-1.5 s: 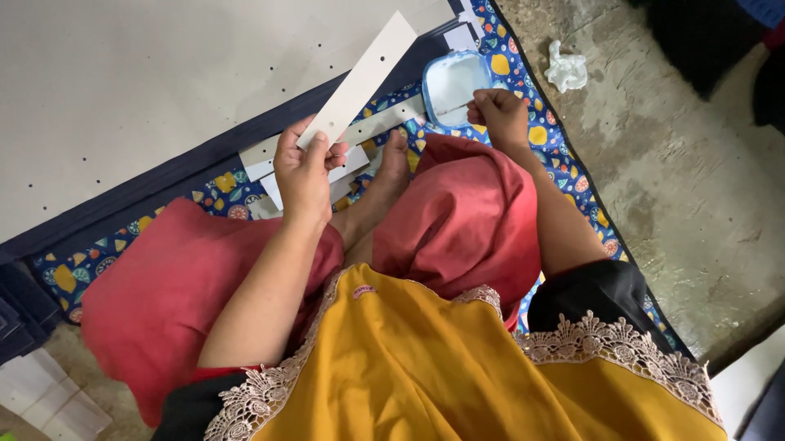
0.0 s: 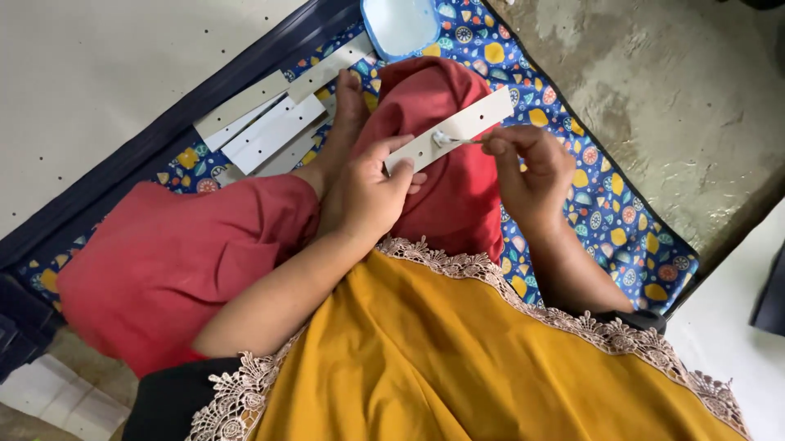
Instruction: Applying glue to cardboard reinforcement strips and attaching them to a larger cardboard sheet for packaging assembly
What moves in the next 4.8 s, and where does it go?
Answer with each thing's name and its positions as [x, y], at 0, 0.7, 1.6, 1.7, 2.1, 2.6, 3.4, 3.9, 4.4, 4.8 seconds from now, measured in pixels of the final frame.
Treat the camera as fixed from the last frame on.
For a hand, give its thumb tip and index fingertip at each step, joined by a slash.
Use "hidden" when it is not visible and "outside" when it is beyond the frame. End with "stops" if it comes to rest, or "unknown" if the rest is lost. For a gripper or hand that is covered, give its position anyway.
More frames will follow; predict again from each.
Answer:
white cardboard strip with two holes: [449, 132] [445, 136] [441, 136] [438, 136] [433, 129] [431, 135] [427, 135] [421, 129] [416, 125] [403, 111]
small glue brush: [467, 142] [493, 125] [442, 149] [437, 153] [461, 143] [463, 144] [449, 129] [476, 131] [421, 151] [456, 112]
left hand: [406, 159]/[409, 135] [402, 164]/[411, 139] [391, 163]/[402, 140] [389, 164]/[399, 140] [383, 159]/[391, 131] [381, 162]/[390, 133] [381, 163]/[390, 133] [372, 161]/[382, 131] [364, 159]/[373, 133] [361, 148]/[365, 117]
right hand: [499, 139]/[500, 132] [518, 123]/[517, 123] [465, 147]/[465, 147] [458, 149]/[460, 148] [488, 141]/[487, 142] [489, 145]/[484, 153] [470, 132]/[472, 138] [503, 131]/[498, 136] [445, 154]/[441, 153] [489, 107]/[483, 117]

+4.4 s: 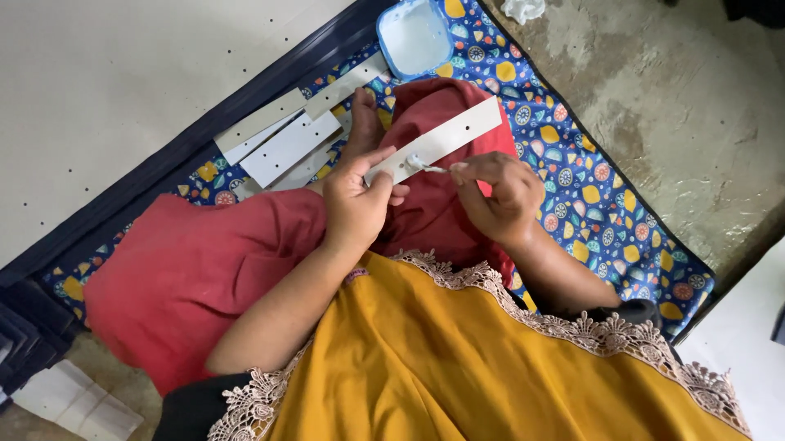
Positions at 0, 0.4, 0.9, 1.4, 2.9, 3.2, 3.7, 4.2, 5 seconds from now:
white cardboard strip with two holes: [434, 145] [422, 132] [321, 80] [361, 104] stops
white cardboard strip with two holes: [345, 85] [345, 85] [345, 85] [345, 85] [350, 86] [351, 91] [331, 55] [263, 21] outside
small glue brush: [438, 169] [473, 133] [469, 30] [439, 48] [472, 45] stops
left hand: [381, 175]/[390, 151] [378, 165]/[383, 136] [298, 124]/[294, 107] [342, 122]/[338, 111] [330, 117]/[318, 91] [332, 118]/[318, 97] [307, 84]/[296, 60] [226, 51]/[220, 42] [218, 26]/outside
right hand: [460, 172]/[456, 171] [504, 128]/[499, 137] [491, 30]/[488, 37] [449, 42]/[454, 40] [391, 78]/[384, 68] [388, 75]/[376, 58] [377, 41]/[366, 23] outside outside

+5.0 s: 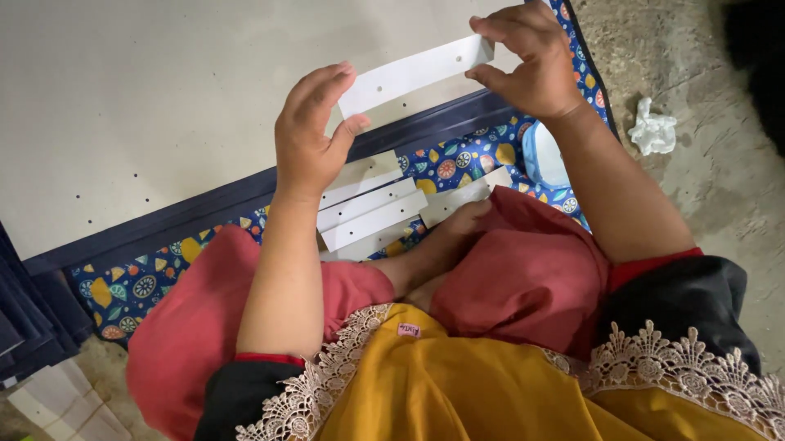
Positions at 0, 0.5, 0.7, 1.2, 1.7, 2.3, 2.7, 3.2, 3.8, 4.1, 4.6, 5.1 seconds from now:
white cardboard strip with two holes: [415, 74] [398, 40] [402, 42] [357, 51] [374, 106] [380, 102] [400, 63] [383, 67] [372, 115] [374, 118] [376, 116] [384, 113]
left hand: [365, 111]/[350, 76] [370, 101]/[351, 75] [381, 116]/[384, 106] [280, 88]/[243, 59] [339, 124]/[329, 99] [348, 131]/[335, 99] [362, 112]/[351, 92] [304, 106]/[301, 93] [332, 119]/[326, 107] [344, 129]/[334, 113] stops
right hand: [470, 67]/[477, 25] [421, 96]/[419, 79] [389, 75]/[391, 100] [411, 81]/[400, 44] [410, 105]/[396, 76] [415, 99]/[400, 71] [369, 85]/[375, 102] [416, 90]/[412, 38] [413, 110]/[392, 86] [412, 112]/[392, 89] [414, 116]/[393, 86] [432, 104]/[421, 93]

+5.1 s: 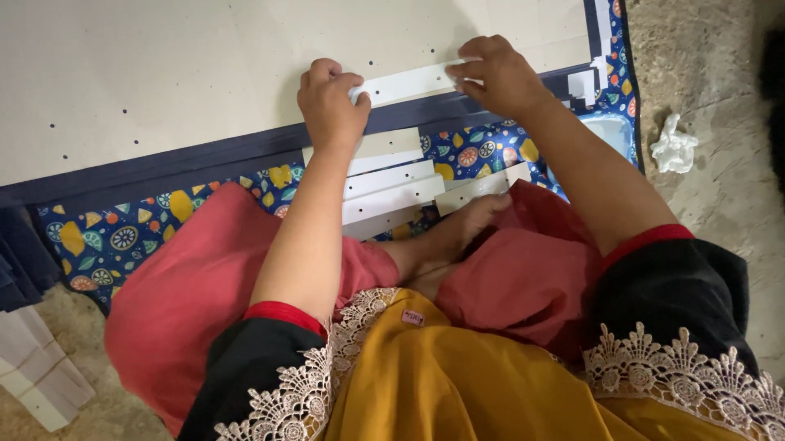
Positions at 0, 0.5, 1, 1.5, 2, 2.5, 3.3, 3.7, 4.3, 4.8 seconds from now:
left hand: [361, 92]/[359, 79] [361, 93]/[359, 81] [361, 93]/[360, 79] [386, 98]/[384, 86] [395, 120]/[402, 89] [401, 120]/[401, 81] [410, 131]/[406, 90] [365, 97]/[362, 79] stops
right hand: [460, 83]/[451, 68] [456, 84]/[449, 73] [460, 86]/[450, 75] [459, 89]/[450, 77] [433, 108]/[418, 79] [479, 110]/[452, 74] [463, 106]/[442, 81] [474, 110]/[442, 73] [469, 109]/[443, 74] [468, 107]/[443, 75]

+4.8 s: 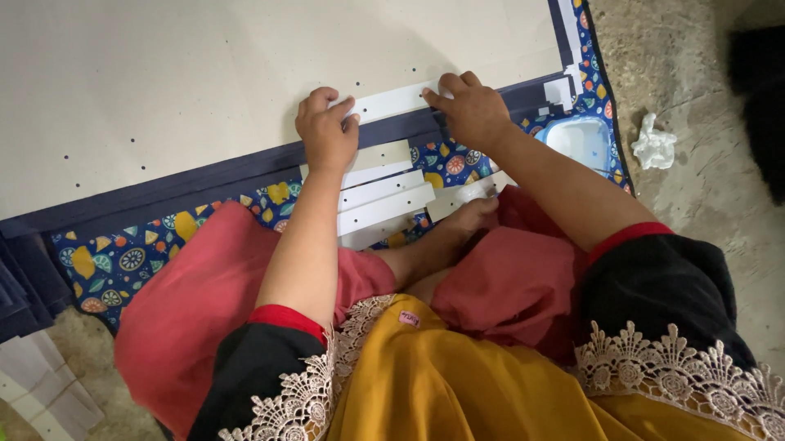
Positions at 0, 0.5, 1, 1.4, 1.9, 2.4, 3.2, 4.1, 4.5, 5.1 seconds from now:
white cardboard strip with two holes: [469, 196] [469, 196] [469, 196] [469, 196] [469, 196] [469, 196] [469, 196] [471, 191] [482, 167] [424, 140]
left hand: [353, 115]/[353, 100] [352, 116]/[352, 100] [355, 116]/[353, 100] [358, 115]/[354, 101] [358, 114]/[354, 100] [359, 120]/[374, 108] [438, 194]/[444, 187] [421, 202]/[428, 195] [429, 192]/[429, 180] [436, 187]/[414, 182]
right hand: [452, 118]/[426, 90] [458, 107]/[436, 90] [457, 111]/[434, 90] [457, 105]/[437, 89] [463, 108]/[437, 87] [463, 113]/[420, 92] [558, 171]/[551, 145] [541, 165]/[532, 137] [535, 154]/[528, 130] [453, 197]/[445, 188]

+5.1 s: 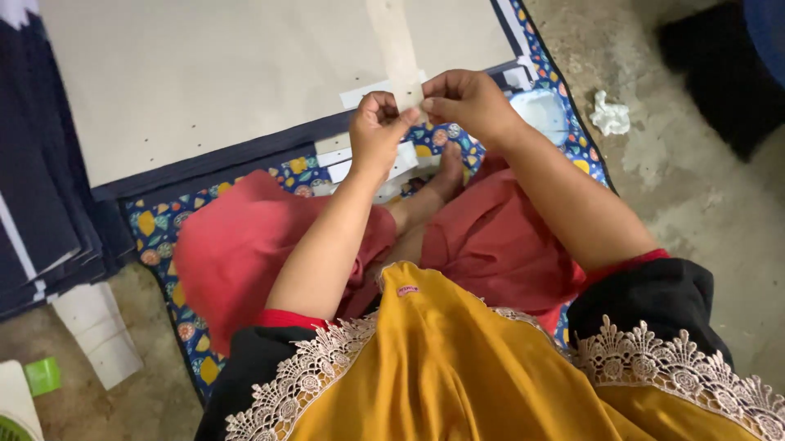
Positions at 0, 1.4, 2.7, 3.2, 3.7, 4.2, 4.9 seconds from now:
white cardboard strip with two holes: [396, 51] [141, 150] [174, 153] stops
left hand: [415, 109]/[399, 106] [122, 157]/[100, 143] [157, 159]/[133, 148] stops
right hand: [424, 102]/[418, 98] [209, 145]/[201, 133] [226, 146]/[214, 133] [219, 142]/[211, 138] [221, 146]/[217, 142] stops

